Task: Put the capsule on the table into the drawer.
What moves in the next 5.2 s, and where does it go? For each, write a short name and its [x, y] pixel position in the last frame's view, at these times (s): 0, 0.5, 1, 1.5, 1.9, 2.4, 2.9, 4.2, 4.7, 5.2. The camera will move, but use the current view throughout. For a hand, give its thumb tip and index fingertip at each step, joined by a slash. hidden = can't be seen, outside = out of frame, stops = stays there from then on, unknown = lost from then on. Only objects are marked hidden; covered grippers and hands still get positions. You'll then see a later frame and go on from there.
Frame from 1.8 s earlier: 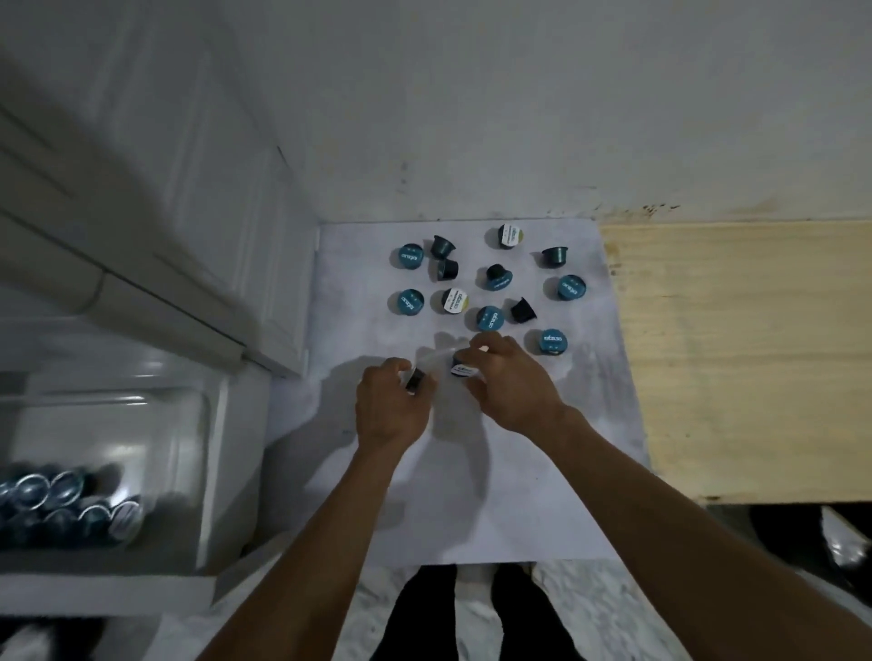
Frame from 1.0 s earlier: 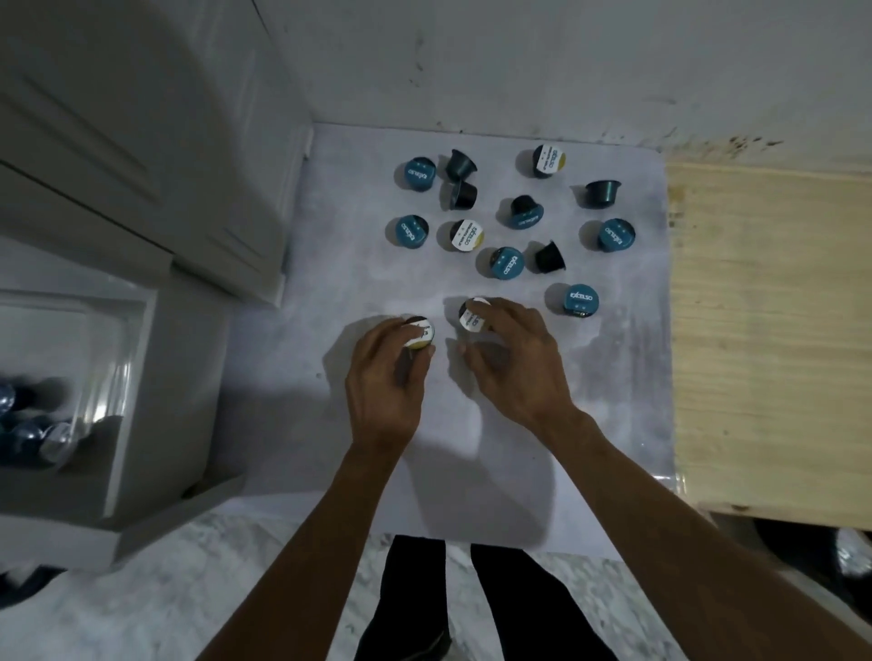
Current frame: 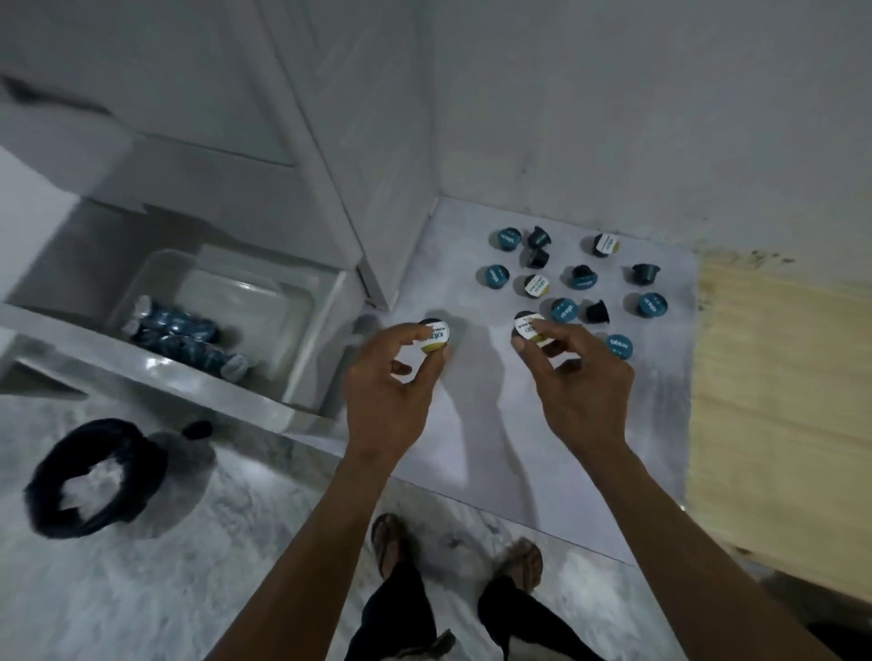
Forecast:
white-lidded coffee capsule: [433, 334] [168, 332] [178, 290] [226, 302] [230, 317] [230, 321] [224, 332] hidden [221, 339] [221, 339]
white-lidded coffee capsule: [527, 326] [289, 317] [224, 294] [245, 318] [247, 324] [248, 330] [249, 338] hidden [246, 345] [246, 345]
left hand: [443, 347]/[429, 328] [175, 349]/[160, 325] [179, 304]/[175, 290] [221, 315]/[220, 302] [221, 331]/[219, 316] [221, 335]/[220, 319] [223, 329]/[225, 318] [232, 287]/[235, 268] [509, 378]/[501, 357] [574, 291]/[565, 283]
right hand: [524, 337]/[536, 323] [278, 334]/[291, 318] [212, 307]/[215, 293] [233, 322]/[240, 319] [238, 326]/[245, 325] [232, 337]/[245, 322] [248, 322]/[246, 316] [242, 284]/[271, 261] [580, 387]/[614, 364] [649, 334]/[672, 323]

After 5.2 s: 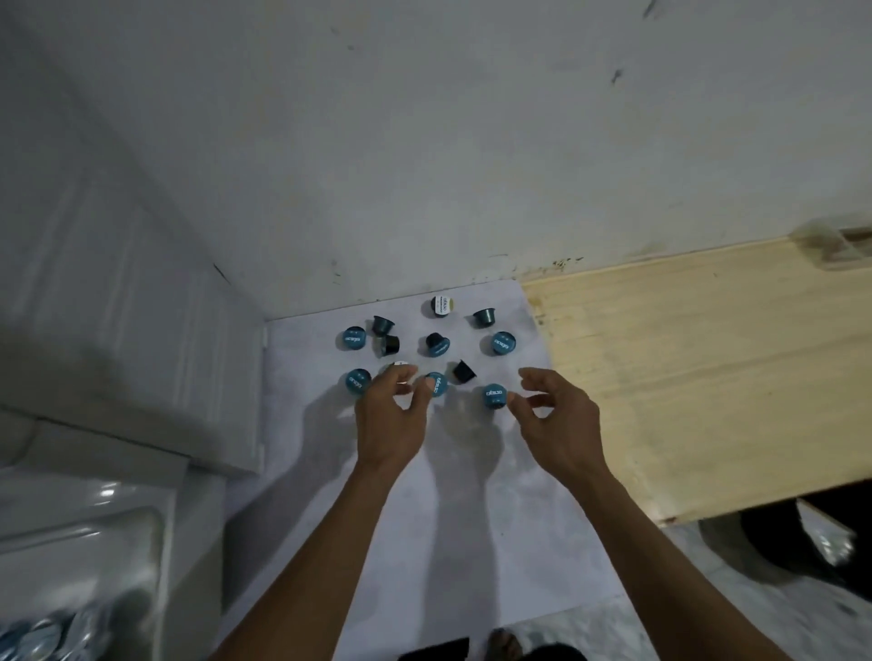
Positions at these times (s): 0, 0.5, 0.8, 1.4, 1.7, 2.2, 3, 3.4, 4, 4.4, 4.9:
teal-lidded coffee capsule: [435, 384] [435, 384] [436, 384] [426, 395] [359, 450] outside outside outside outside outside outside
teal-lidded coffee capsule: [495, 397] [493, 394] [492, 394] [493, 384] [458, 401] [107, 621] outside outside outside outside outside
left hand: [429, 379]/[418, 374] [454, 394]/[435, 375] [447, 390]/[434, 376] [439, 401]/[424, 391] [376, 457]/[358, 451] outside outside outside outside outside outside
right hand: [508, 392]/[521, 369] [488, 408]/[495, 387] [490, 405]/[496, 386] [492, 398]/[497, 378] [458, 422]/[466, 395] outside/[104, 630] outside outside outside outside outside

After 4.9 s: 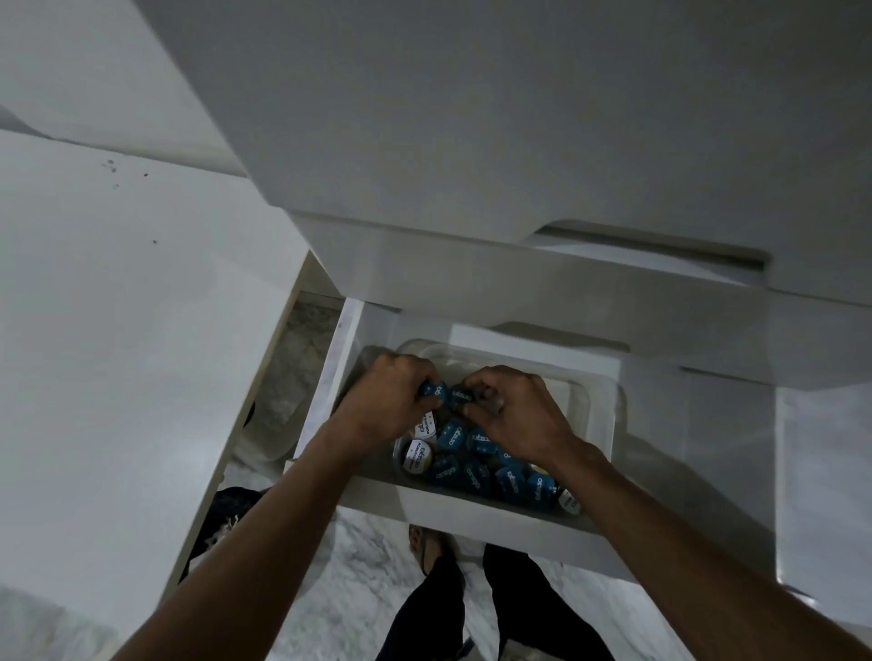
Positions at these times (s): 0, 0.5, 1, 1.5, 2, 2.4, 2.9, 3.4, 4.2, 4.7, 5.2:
teal-lidded coffee capsule: outside outside outside outside outside outside outside outside [871, 580] [532, 456] [514, 400]
teal-lidded coffee capsule: outside outside outside outside outside outside outside outside outside [674, 482] [550, 405]
left hand: [440, 397]/[441, 390] [475, 403]/[465, 372] [781, 500]/[755, 459] outside outside outside outside outside outside [548, 493]/[538, 466] [521, 420]/[521, 400]
right hand: [463, 408]/[460, 388] [492, 412]/[510, 375] [835, 526]/[855, 476] outside outside outside outside outside outside [671, 510]/[678, 486] [552, 422]/[543, 401]

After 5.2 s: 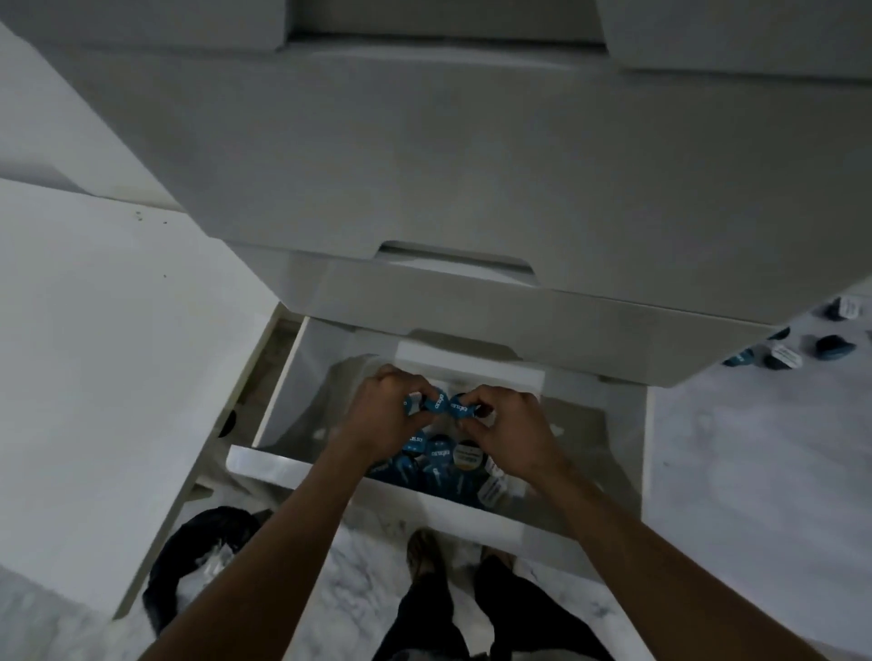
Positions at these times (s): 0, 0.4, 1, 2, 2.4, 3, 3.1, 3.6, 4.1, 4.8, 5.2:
teal-lidded coffee capsule: [435, 402] [433, 409] [418, 416] stops
teal-lidded coffee capsule: [465, 406] [460, 410] [458, 420] [453, 421] stops
teal-lidded coffee capsule: [738, 358] [738, 358] [738, 358] [738, 358] [738, 358] [738, 358] [738, 358] [738, 358] [733, 355] [797, 354] outside
white-lidded coffee capsule: [783, 357] [783, 357] [783, 357] [783, 357] [783, 357] [783, 357] [783, 357] [783, 357] [783, 357] [863, 367] outside
left hand: [436, 417]/[437, 400] [430, 421]/[433, 403] [426, 421]/[425, 408] [464, 423]/[461, 397] [731, 531]/[719, 500] outside outside [754, 376]/[734, 345] [747, 365]/[723, 350] [803, 372]/[797, 348] outside
right hand: [464, 420]/[458, 402] [463, 424]/[458, 408] [455, 429]/[456, 414] [488, 432]/[509, 400] [796, 567]/[817, 528] outside outside [803, 376]/[812, 348] [784, 367]/[792, 352] [858, 379]/outside outside

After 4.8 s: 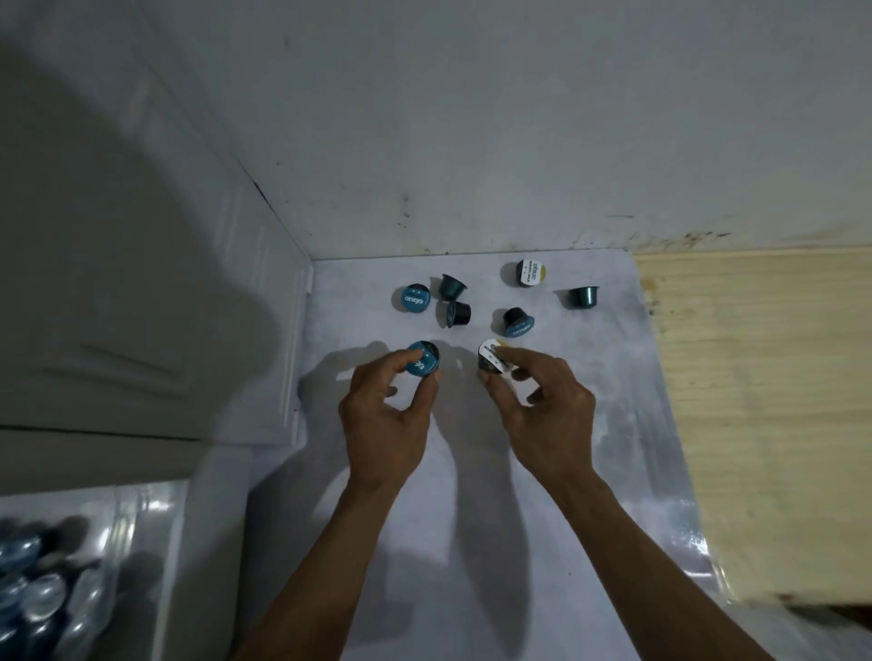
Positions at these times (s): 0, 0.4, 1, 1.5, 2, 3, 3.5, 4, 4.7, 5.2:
teal-lidded coffee capsule: [422, 358] [408, 461] outside outside [26, 527] [36, 540] [44, 546] [48, 546] [56, 544] [56, 544]
white-lidded coffee capsule: [493, 357] [513, 462] outside outside [44, 539] [70, 537] [82, 542] [83, 545] [91, 542] [91, 542]
left hand: [436, 377]/[419, 352] [423, 483]/[401, 453] outside outside [13, 551]/[14, 533] [34, 576]/[15, 562] [32, 564]/[25, 557] [29, 556]/[24, 547] outside outside/[346, 652]
right hand: [488, 373]/[502, 347] [501, 489]/[525, 449] outside outside [35, 561]/[42, 535] [64, 551]/[67, 533] [59, 554]/[68, 538] [82, 542]/[73, 536] outside outside/[480, 599]

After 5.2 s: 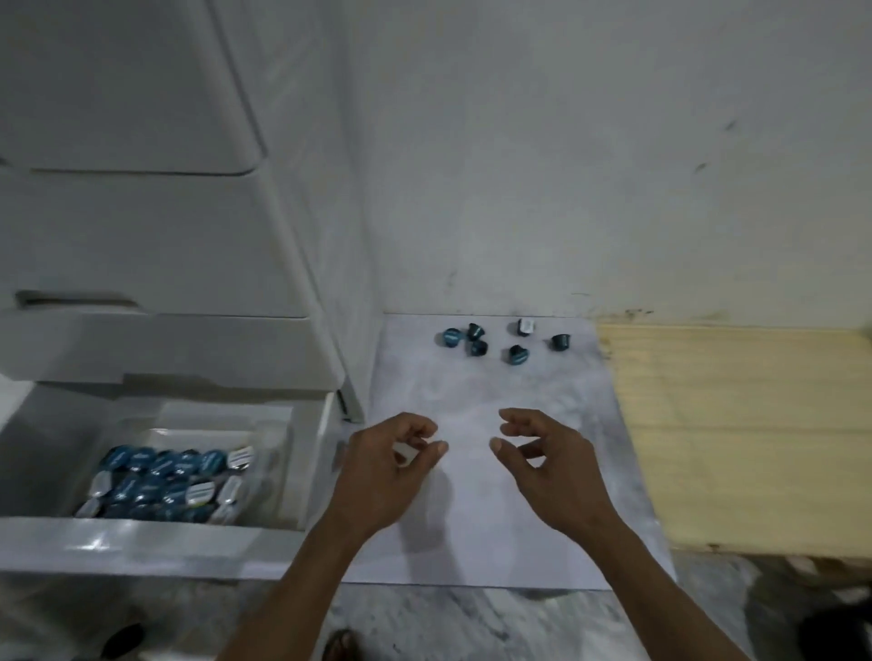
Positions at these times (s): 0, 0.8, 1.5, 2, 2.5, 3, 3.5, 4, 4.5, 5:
teal-lidded coffee capsule: [516, 354] [516, 354] [531, 347] [529, 346] [523, 344] [400, 410] [36, 549] [53, 436] [102, 417] [117, 432]
white-lidded coffee capsule: [560, 342] [560, 342] [560, 338] [560, 337] [564, 329] [476, 373] [240, 486] [157, 412] [146, 412] [148, 430]
left hand: [442, 444]/[437, 435] [532, 359]/[521, 339] [531, 339]/[525, 334] [541, 350]/[528, 341] [531, 353]/[523, 336] [412, 423]/[398, 401] [45, 562]/[21, 537] [60, 447]/[51, 434] [102, 424]/[106, 411] [115, 439]/[124, 425]
right hand: [495, 444]/[501, 415] [582, 348]/[586, 336] [552, 345]/[557, 335] [558, 345]/[562, 335] [562, 340]/[567, 325] [477, 395]/[480, 368] [242, 513]/[238, 483] [156, 430]/[155, 409] [143, 427]/[141, 413] [146, 439]/[145, 427]

